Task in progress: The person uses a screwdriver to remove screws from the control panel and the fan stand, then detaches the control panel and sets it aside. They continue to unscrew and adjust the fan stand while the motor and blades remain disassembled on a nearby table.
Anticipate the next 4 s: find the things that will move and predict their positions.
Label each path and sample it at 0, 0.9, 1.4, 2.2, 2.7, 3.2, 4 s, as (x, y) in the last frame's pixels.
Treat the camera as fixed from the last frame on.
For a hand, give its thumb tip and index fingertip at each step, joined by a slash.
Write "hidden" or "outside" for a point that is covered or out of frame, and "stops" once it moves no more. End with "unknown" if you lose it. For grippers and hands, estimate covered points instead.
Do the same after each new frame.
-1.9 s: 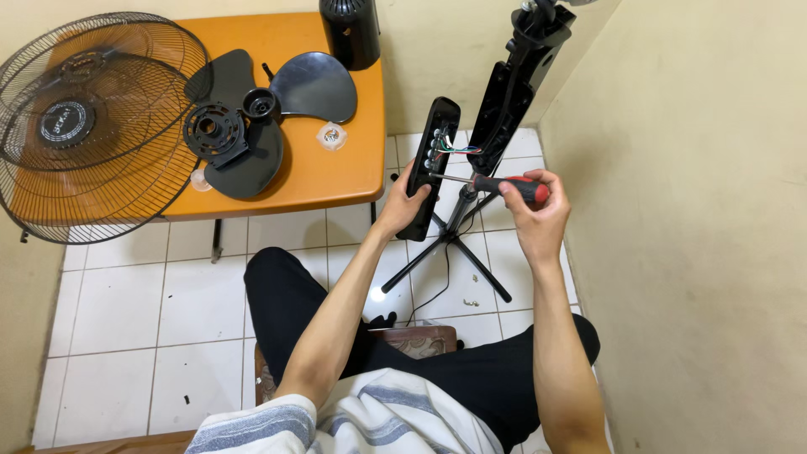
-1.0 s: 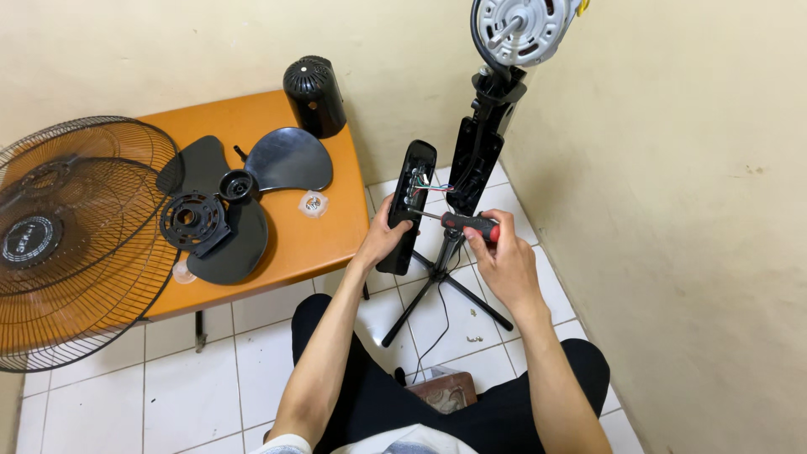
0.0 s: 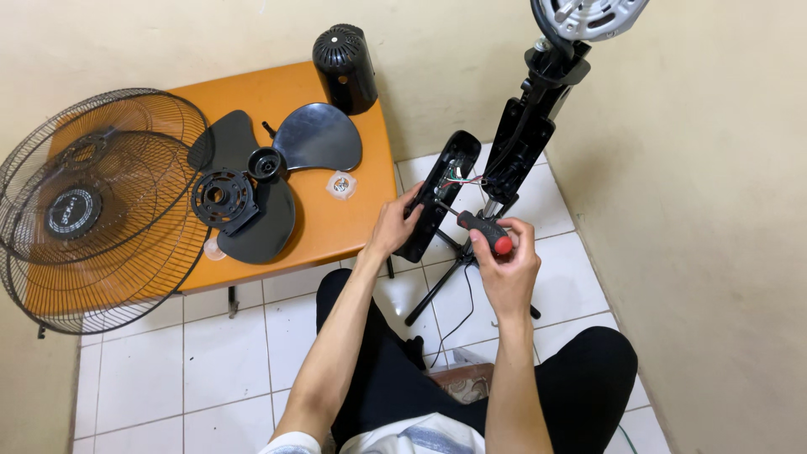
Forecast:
red and black screwdriver: (477, 226) (475, 229) (469, 225) (495, 215) (496, 218) (495, 222) (496, 229)
black fan control panel: (438, 195) (431, 187) (426, 183) (454, 173) stops
rear wire fan grille with open hub: (96, 158) (96, 158) (96, 158) (96, 158) (71, 193) (80, 198) (110, 214)
left hand: (422, 207)/(422, 182) (406, 220)/(406, 188) (402, 216)/(401, 177) (198, 237)/(157, 240) (193, 238)/(149, 230) (191, 237)/(170, 219) (288, 194)/(281, 176)
right hand: (474, 233)/(499, 223) (480, 241)/(496, 232) (473, 236)/(487, 226) (514, 225)/(518, 215) (514, 226)/(517, 218) (511, 232)/(514, 223) (509, 236)/(515, 226)

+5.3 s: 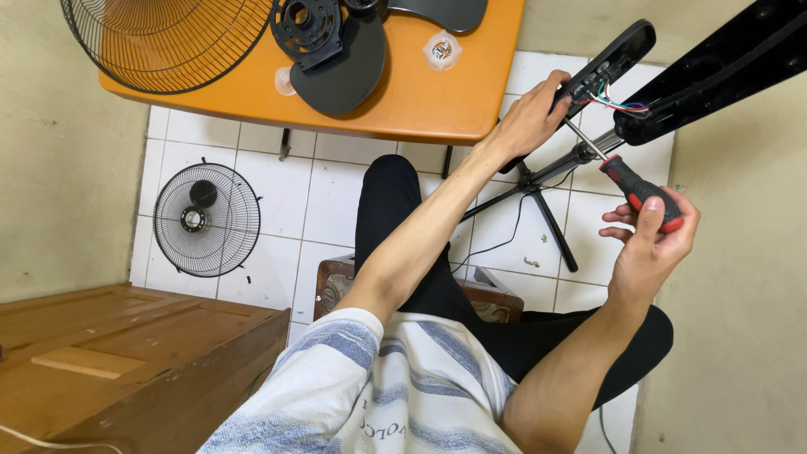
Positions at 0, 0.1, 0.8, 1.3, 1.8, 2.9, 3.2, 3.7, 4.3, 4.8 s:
red and black screwdriver: (627, 180) (629, 182) (628, 187) (635, 186) (626, 184) (612, 166) (616, 166) (614, 167) (609, 166) (601, 167)
black fan control panel: (584, 91) (587, 93) (577, 101) (563, 100) (559, 105) (553, 91) stops
left hand: (570, 99)/(568, 82) (569, 102)/(570, 82) (556, 112)/(570, 78) (551, 120)/(563, 72) (548, 125)/(554, 88) (535, 102)/(539, 74) (536, 103)/(540, 78) stops
right hand: (657, 196)/(662, 189) (661, 198)/(661, 192) (648, 206)/(658, 197) (640, 202)/(672, 193) (628, 204)/(658, 190) (624, 181)/(650, 179) (616, 180)/(646, 165) (611, 182)/(639, 170) (606, 184)/(650, 173) (606, 185)/(644, 177)

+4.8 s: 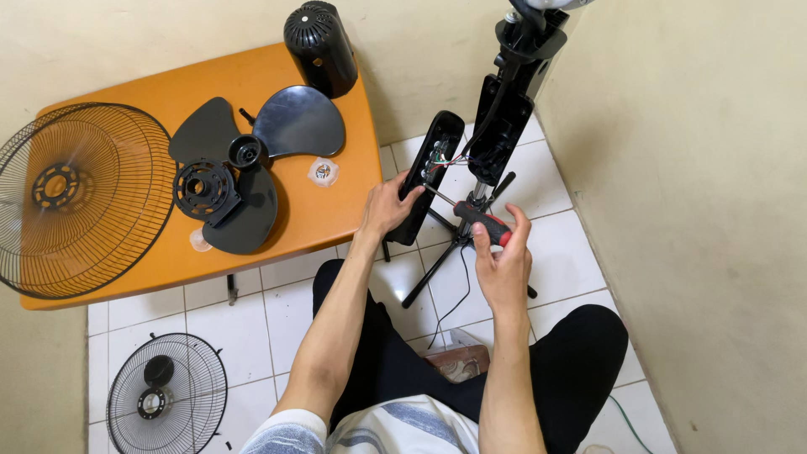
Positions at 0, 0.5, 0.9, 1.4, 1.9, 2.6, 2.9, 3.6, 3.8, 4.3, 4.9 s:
right hand: (481, 229)/(508, 213) (472, 227)/(501, 210) (477, 231)/(495, 210) (478, 232)/(498, 216) (480, 232)/(505, 210) (482, 229)/(501, 222) (477, 233)/(496, 213) (482, 233)/(500, 219) (475, 237)/(487, 216) (476, 235)/(490, 217) (483, 233)/(505, 223)

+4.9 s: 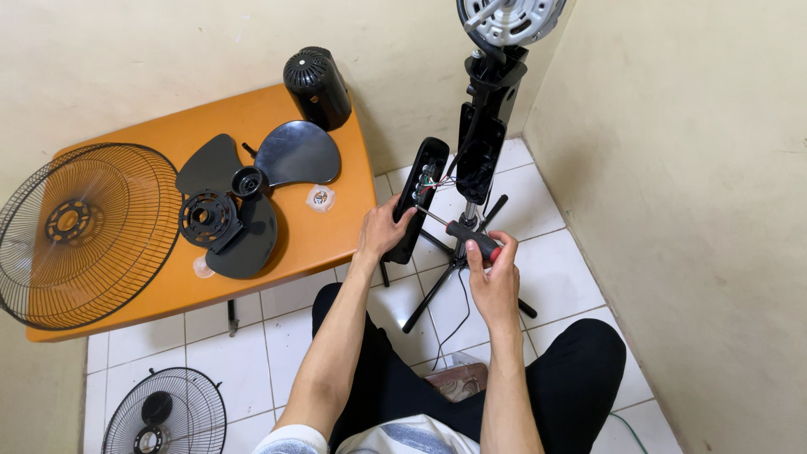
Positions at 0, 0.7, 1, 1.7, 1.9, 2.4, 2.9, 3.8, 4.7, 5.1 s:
right hand: (471, 244)/(492, 234) (471, 246)/(487, 233) (476, 244)/(491, 240) (471, 245)/(485, 231) (476, 244)/(499, 232) (476, 244)/(493, 237) (480, 242)/(495, 234) (471, 261)/(484, 238) (478, 244)/(490, 235) (475, 246)/(493, 232)

